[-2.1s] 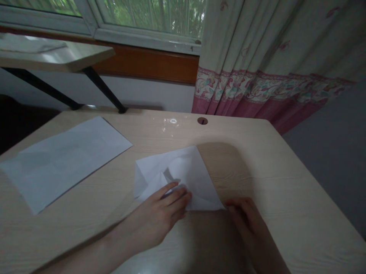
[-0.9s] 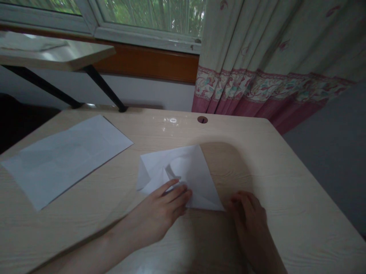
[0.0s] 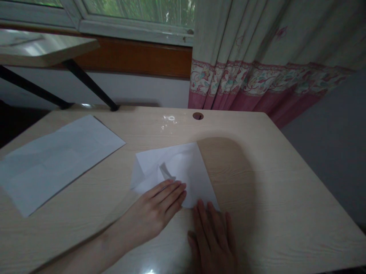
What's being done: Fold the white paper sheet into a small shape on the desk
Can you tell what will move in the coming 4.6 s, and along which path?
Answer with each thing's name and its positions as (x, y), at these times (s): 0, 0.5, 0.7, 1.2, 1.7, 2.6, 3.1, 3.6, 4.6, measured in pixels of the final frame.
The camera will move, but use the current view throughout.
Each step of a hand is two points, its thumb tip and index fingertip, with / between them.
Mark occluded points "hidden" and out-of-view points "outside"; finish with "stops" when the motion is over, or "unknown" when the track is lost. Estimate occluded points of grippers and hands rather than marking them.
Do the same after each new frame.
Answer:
left hand: (179, 208)/(188, 196) (180, 208)/(189, 196) (180, 208)/(188, 196) (181, 207)/(189, 196) (181, 207)/(188, 196) (184, 212)/(190, 198) (173, 217)/(189, 199) (171, 214)/(188, 199) (171, 213)/(189, 198)
right hand: (195, 230)/(193, 209) (195, 231)/(192, 209) (195, 230)/(193, 209) (199, 230)/(195, 209) (209, 237)/(203, 213) (210, 241)/(200, 221) (191, 226)/(183, 209) (190, 227)/(182, 210) (209, 231)/(202, 210)

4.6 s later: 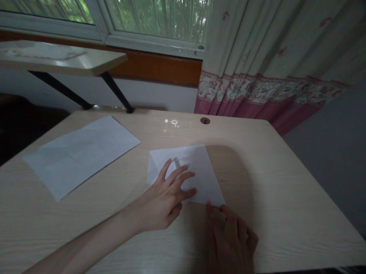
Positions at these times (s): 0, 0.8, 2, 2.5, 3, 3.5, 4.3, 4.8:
white square folding paper: (186, 176) (185, 176) (186, 175) (186, 175) (189, 175) (191, 166) (192, 164) (194, 167)
left hand: (182, 206)/(198, 193) (186, 206)/(198, 194) (194, 201)/(197, 194) (194, 202)/(197, 194) (193, 200)/(197, 193) (192, 183)/(198, 180) (155, 168)/(170, 152) (189, 184)/(192, 184)
right hand: (216, 224)/(209, 205) (235, 229)/(227, 212) (217, 206)/(216, 220) (229, 210)/(228, 221) (229, 203)/(229, 216) (210, 165)/(204, 165) (204, 169)/(199, 160) (209, 168)/(204, 160)

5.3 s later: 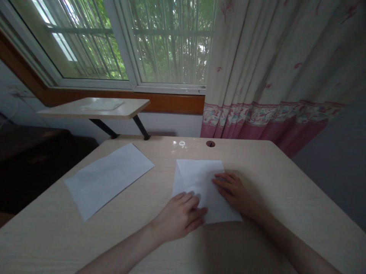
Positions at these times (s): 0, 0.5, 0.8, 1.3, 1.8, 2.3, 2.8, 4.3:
white square folding paper: (203, 190) (202, 184) (204, 184) (204, 183) (208, 180) stops
left hand: (203, 221)/(208, 211) (200, 206)/(198, 198) (198, 201)/(196, 191) (194, 200)/(194, 184) (186, 195)/(196, 190) (200, 207)/(198, 199) (203, 213)/(201, 201) (201, 204)/(194, 208)
right hand: (220, 188)/(212, 181) (219, 189)/(212, 183) (220, 190)/(211, 186) (219, 197)/(208, 194) (217, 202)/(206, 197) (217, 215)/(206, 196) (220, 209)/(209, 201) (229, 175)/(231, 180)

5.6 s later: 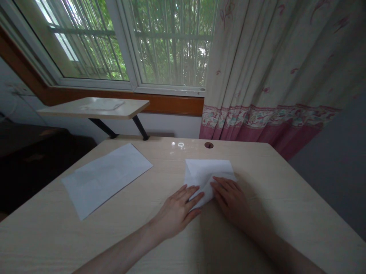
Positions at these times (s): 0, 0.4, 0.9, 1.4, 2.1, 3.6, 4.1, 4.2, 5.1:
white square folding paper: (206, 181) (203, 183) (200, 191) stops
left hand: (200, 211)/(205, 195) (202, 227)/(205, 200) (203, 230)/(210, 215) (198, 214)/(200, 208) (198, 217)/(202, 210) (202, 225)/(208, 213) (202, 225)/(208, 207) (202, 224)/(208, 207) (198, 221)/(207, 207)
right hand: (217, 192)/(210, 185) (214, 193)/(208, 184) (213, 196)/(206, 184) (212, 198)/(205, 191) (210, 202)/(203, 190) (210, 200)/(202, 188) (211, 198)/(202, 189) (211, 198)/(202, 189) (215, 202)/(220, 208)

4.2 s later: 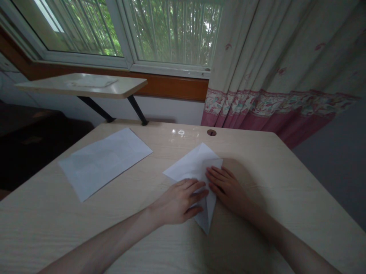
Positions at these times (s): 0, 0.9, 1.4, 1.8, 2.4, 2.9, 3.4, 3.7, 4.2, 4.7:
left hand: (203, 209)/(209, 193) (199, 206)/(208, 193) (199, 206)/(208, 193) (199, 205)/(207, 193) (200, 205)/(207, 194) (200, 205)/(207, 193) (200, 206)/(207, 193) (201, 205)/(207, 193) (198, 203)/(207, 193) (196, 204)/(209, 195)
right hand: (212, 184)/(204, 176) (217, 189)/(221, 194) (218, 189)/(223, 194) (215, 197)/(219, 203) (215, 207)/(216, 216) (214, 217)/(215, 227) (216, 216)/(217, 226) (229, 235)/(213, 218) (228, 244)/(209, 221) (225, 243)/(210, 221)

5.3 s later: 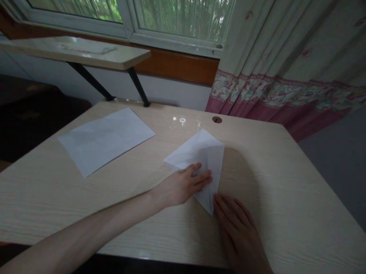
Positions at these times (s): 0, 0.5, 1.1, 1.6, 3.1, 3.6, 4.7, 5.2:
right hand: (228, 225)/(212, 205) (230, 226)/(213, 206) (230, 228)/(212, 206) (230, 228)/(212, 207) (225, 178)/(229, 180) (223, 175)/(225, 178) (221, 206)/(221, 212) (216, 214)/(225, 219)

